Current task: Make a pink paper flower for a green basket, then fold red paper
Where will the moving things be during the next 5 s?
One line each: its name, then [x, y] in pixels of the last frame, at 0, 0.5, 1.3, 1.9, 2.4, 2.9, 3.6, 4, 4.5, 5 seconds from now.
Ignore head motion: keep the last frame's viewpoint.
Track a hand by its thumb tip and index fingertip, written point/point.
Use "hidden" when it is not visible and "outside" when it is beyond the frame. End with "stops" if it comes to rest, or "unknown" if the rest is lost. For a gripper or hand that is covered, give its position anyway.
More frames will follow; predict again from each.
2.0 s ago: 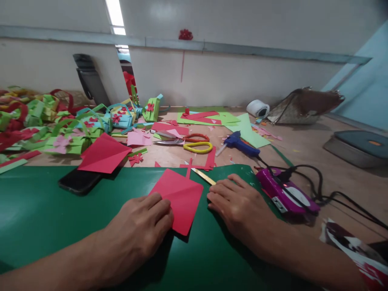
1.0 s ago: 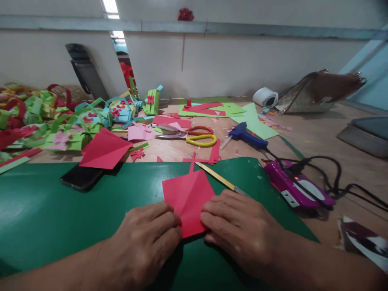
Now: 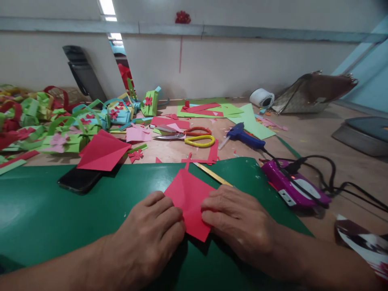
red paper sheet: [190, 202] [188, 193] [182, 190] [182, 190] [184, 189] stops
left hand: [183, 226]/[183, 237] [161, 214]/[167, 192] [165, 205]/[165, 218] [171, 196]/[160, 213] [170, 187]/[164, 200] [166, 183]/[164, 198] [167, 184]/[164, 196] [166, 184]/[163, 196] [165, 183]/[163, 195] [169, 186]/[174, 194]
right hand: [212, 219]/[203, 226] [210, 202]/[219, 214] [205, 194]/[195, 178] [208, 203]/[193, 178] [209, 193]/[203, 190] [208, 191]/[205, 198] [212, 194]/[201, 200] [212, 201]/[196, 194] [207, 201]/[196, 194] [202, 208]/[200, 200]

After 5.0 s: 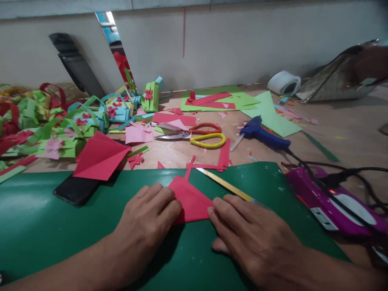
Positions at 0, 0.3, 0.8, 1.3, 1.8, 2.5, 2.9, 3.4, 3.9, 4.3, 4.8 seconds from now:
red paper sheet: [189, 202] [184, 202] [181, 202] [180, 205] [186, 202] [180, 205] [183, 212] [180, 202] [186, 208] [187, 208] [188, 203]
left hand: [171, 203]/[177, 209] [183, 271]/[181, 222] outside/[179, 228] [147, 282]/[153, 233] outside/[180, 233] outside/[154, 251] [163, 244]/[167, 221] [184, 264]/[187, 236] [180, 243]/[179, 239] [186, 244]/[180, 240] [181, 234]/[182, 237]
right hand: [212, 233]/[209, 218] [204, 255]/[206, 224] [201, 265]/[205, 226] [221, 271]/[223, 236] [221, 269]/[228, 241] [222, 266]/[231, 244] [227, 221]/[218, 211] [192, 193]/[183, 178] [208, 233]/[200, 215] [227, 247]/[220, 250] [224, 237]/[221, 246]

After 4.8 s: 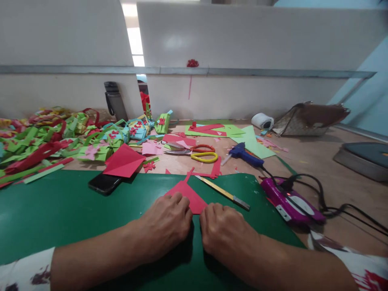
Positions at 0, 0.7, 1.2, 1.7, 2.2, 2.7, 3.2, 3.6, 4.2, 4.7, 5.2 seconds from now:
red paper sheet: [189, 197] [186, 188] [187, 215] [183, 213] [185, 219] [185, 208] [186, 216] [186, 216] [188, 215] [187, 216] [185, 213]
left hand: [183, 219]/[183, 223] [179, 171]/[176, 180] [177, 211]/[182, 212] [164, 257]/[183, 240] [183, 204]/[199, 185] [179, 202]/[181, 208] [176, 251]/[186, 232] [181, 242]/[178, 240] [182, 227]/[180, 237] [178, 224]/[175, 236] [176, 228]/[176, 234]
right hand: [213, 222]/[211, 229] [205, 167]/[194, 167] [205, 215]/[197, 215] [197, 219]/[193, 228] [203, 226]/[198, 228] [201, 212]/[195, 204] [208, 225]/[198, 232] [205, 228]/[210, 237] [202, 228]/[210, 239] [202, 228]/[210, 238] [204, 219]/[210, 232]

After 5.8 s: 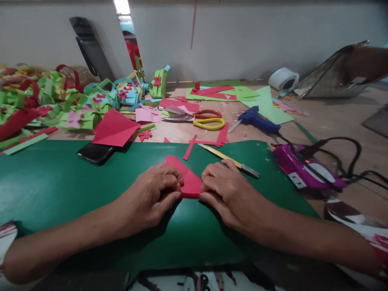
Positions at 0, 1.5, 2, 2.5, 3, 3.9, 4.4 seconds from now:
left hand: [179, 190]/[178, 201] [171, 189]/[165, 196] [170, 190]/[166, 197] [168, 190]/[167, 196] [175, 194]/[197, 201] [153, 194]/[177, 203] [153, 204]/[165, 201]
right hand: [200, 192]/[207, 201] [201, 188]/[210, 196] [219, 188]/[226, 198] [217, 188]/[222, 196] [216, 200]/[196, 197] [246, 210]/[226, 202] [244, 210]/[226, 202]

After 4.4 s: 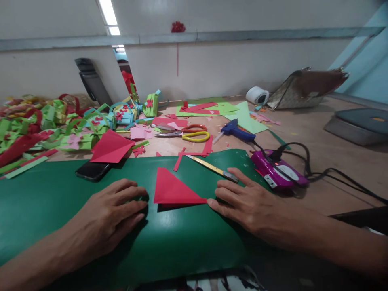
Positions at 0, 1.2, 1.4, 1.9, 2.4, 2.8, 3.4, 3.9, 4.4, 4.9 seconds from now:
red paper sheet: [173, 190] [178, 185] [177, 185] [189, 191] [192, 196] [194, 196] [197, 202] [196, 205] [188, 196] [163, 182]
yellow utility knife: [213, 168] [213, 168] [213, 168] [211, 167] [212, 168] [227, 189] [228, 206] [232, 216] [221, 207] [193, 187]
left hand: [146, 212]/[157, 208] [174, 221]/[182, 205] [157, 213]/[168, 203] [185, 194]/[185, 197] [189, 202]/[186, 202] [190, 201]/[187, 203] [189, 204]/[186, 210] [190, 203]/[188, 211] [182, 197]/[181, 206] [158, 187]/[157, 193]
right hand: [225, 210]/[211, 205] [211, 208]/[197, 203] [225, 211]/[209, 203] [227, 179]/[220, 181] [227, 172]/[230, 177] [241, 194]/[244, 195] [270, 216]/[250, 209] [260, 223]/[247, 218] [244, 207]/[237, 217] [204, 183]/[199, 188]

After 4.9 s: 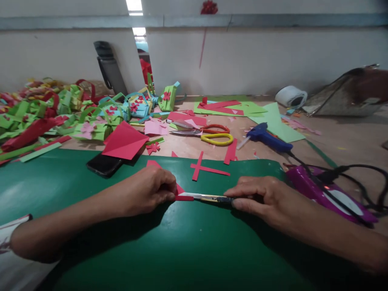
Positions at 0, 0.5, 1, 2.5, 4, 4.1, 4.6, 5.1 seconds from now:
yellow utility knife: [210, 198] [209, 197] [208, 197] [209, 207] [211, 192] [211, 193] [207, 196] [204, 199]
left hand: [173, 196]/[172, 204] [173, 196]/[173, 202] [173, 195]/[173, 201] [172, 195]/[171, 201] [169, 190]/[166, 198] stops
right hand: [231, 201]/[223, 204] [230, 197]/[220, 201] [229, 200]/[222, 198] [238, 214]/[221, 214] [236, 192]/[223, 193] [237, 192]/[223, 193] [238, 198]/[222, 200] [236, 202]/[217, 203]

